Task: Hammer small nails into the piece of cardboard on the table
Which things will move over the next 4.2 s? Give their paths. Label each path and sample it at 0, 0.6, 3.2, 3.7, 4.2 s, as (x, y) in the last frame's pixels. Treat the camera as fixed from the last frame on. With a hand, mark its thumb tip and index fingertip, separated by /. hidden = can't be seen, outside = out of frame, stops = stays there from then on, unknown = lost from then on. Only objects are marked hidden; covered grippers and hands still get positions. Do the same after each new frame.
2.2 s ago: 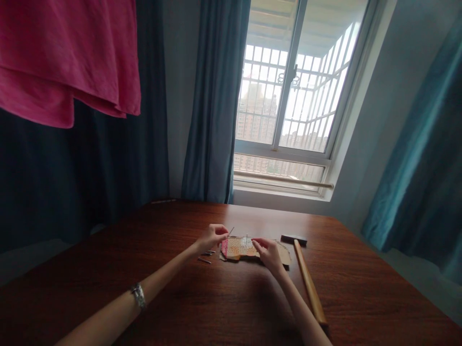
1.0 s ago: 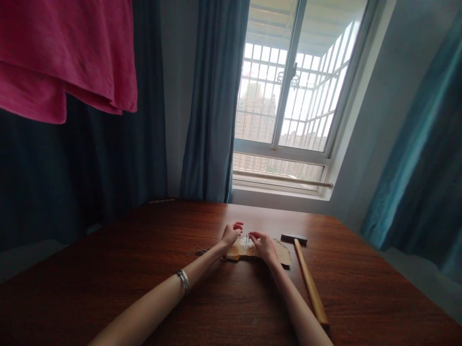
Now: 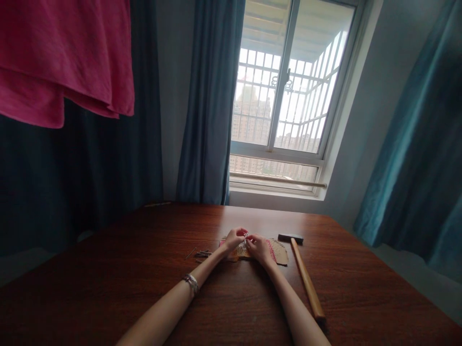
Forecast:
wooden-handled hammer: (304, 273) (304, 273) (274, 256) stops
right hand: (248, 240)/(245, 241) (248, 241)/(246, 243) (268, 245)/(262, 248) stops

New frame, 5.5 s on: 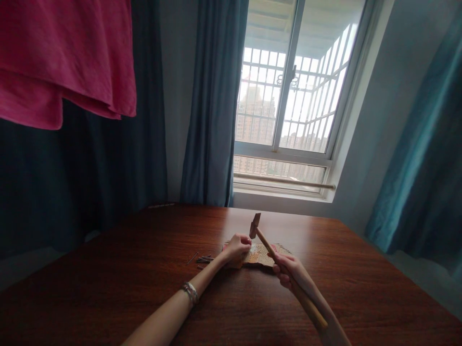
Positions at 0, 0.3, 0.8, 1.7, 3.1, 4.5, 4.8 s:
wooden-handled hammer: (282, 265) (282, 265) (282, 265) (295, 267) (307, 273) stops
right hand: (275, 254)/(268, 256) (275, 254)/(269, 256) (275, 255)/(268, 257) (290, 262)/(286, 260) (305, 265)/(305, 264) (303, 259)/(300, 258) (303, 260)/(299, 258)

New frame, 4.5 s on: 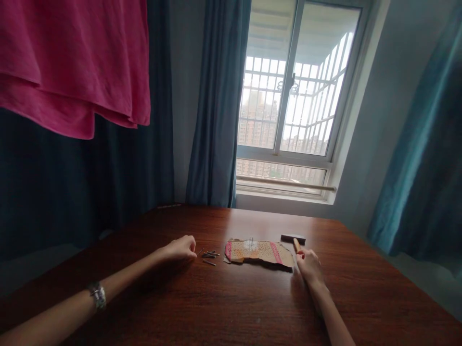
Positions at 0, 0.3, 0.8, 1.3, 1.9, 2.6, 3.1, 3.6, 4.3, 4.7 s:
small metal nail: hidden hidden (199, 251) (251, 256) (256, 257) (257, 234) (255, 242) stops
right hand: (300, 255)/(298, 254) (300, 255)/(298, 255) (298, 250)/(295, 249) (260, 259)/(256, 257) (261, 258)/(258, 259) (258, 234)/(257, 235) (256, 239)/(254, 240) (256, 241)/(253, 242) stops

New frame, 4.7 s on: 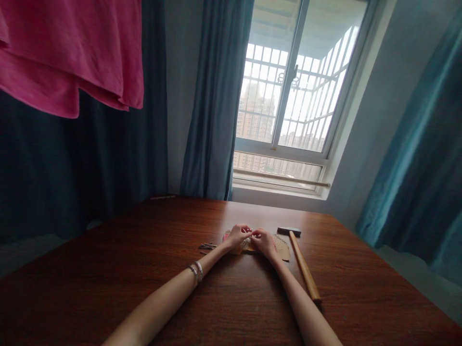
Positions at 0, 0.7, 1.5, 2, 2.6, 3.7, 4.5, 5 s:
wooden-handled hammer: (302, 261) (301, 260) (288, 245) (281, 248) stops
right hand: (253, 236)/(251, 237) (296, 250)/(296, 242) (282, 237)/(281, 240) (275, 242)/(276, 247) stops

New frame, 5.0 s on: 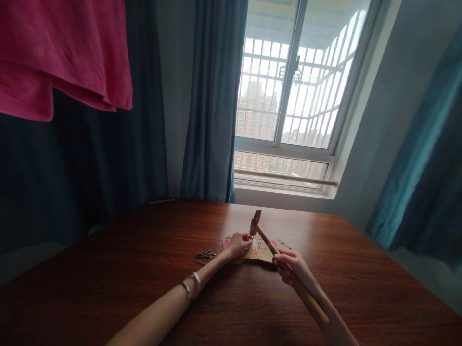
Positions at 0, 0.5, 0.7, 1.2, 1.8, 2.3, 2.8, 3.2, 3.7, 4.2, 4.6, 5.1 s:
wooden-handled hammer: (282, 262) (284, 262) (282, 261) (298, 258) (302, 263) (300, 265) stops
small metal nail: hidden hidden hidden hidden hidden (204, 265) (204, 265) (204, 265) (202, 271) (213, 258) (252, 258) (263, 252)
left hand: (252, 241)/(253, 242) (252, 241)/(253, 242) (252, 241)/(253, 243) (251, 243)/(253, 243) (247, 246)/(252, 234) (230, 224)/(237, 222) (229, 227)/(234, 227) (211, 253)/(204, 258) (200, 267)/(196, 269) (211, 258)/(209, 262) (254, 255)/(252, 260) unknown
right hand: (276, 256)/(277, 261) (276, 255)/(276, 259) (276, 256)/(275, 259) (289, 251)/(286, 246) (298, 258)/(294, 250) (297, 260)/(293, 253) (296, 260)/(297, 258) (296, 260)/(297, 259) (296, 257)/(296, 258) (289, 252)/(285, 246) (258, 263)/(254, 259) (264, 254)/(262, 254)

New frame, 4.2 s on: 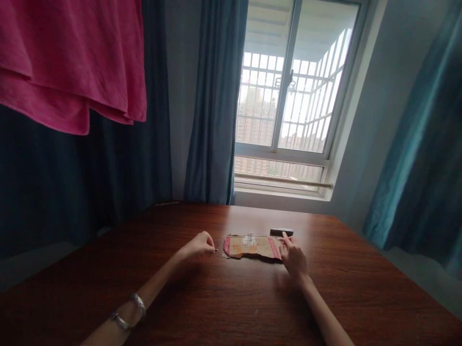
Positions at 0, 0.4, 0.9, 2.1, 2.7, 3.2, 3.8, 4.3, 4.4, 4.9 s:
wooden-handled hammer: (295, 262) (295, 262) (295, 262) (295, 262) (295, 262) (295, 262) (295, 261) (288, 252) stops
small metal nail: (216, 250) (250, 249) (260, 245) (254, 238) stops
left hand: (214, 251)/(212, 254) (252, 247)/(250, 251) unknown
right hand: (283, 245)/(280, 240) (256, 253)/(252, 251) (261, 246)/(260, 247) (256, 237)/(254, 237) (256, 238)/(254, 239) (273, 236)/(271, 232) (292, 256)/(293, 259) (281, 240)/(281, 244) (277, 239)/(279, 245) (276, 241)/(279, 249)

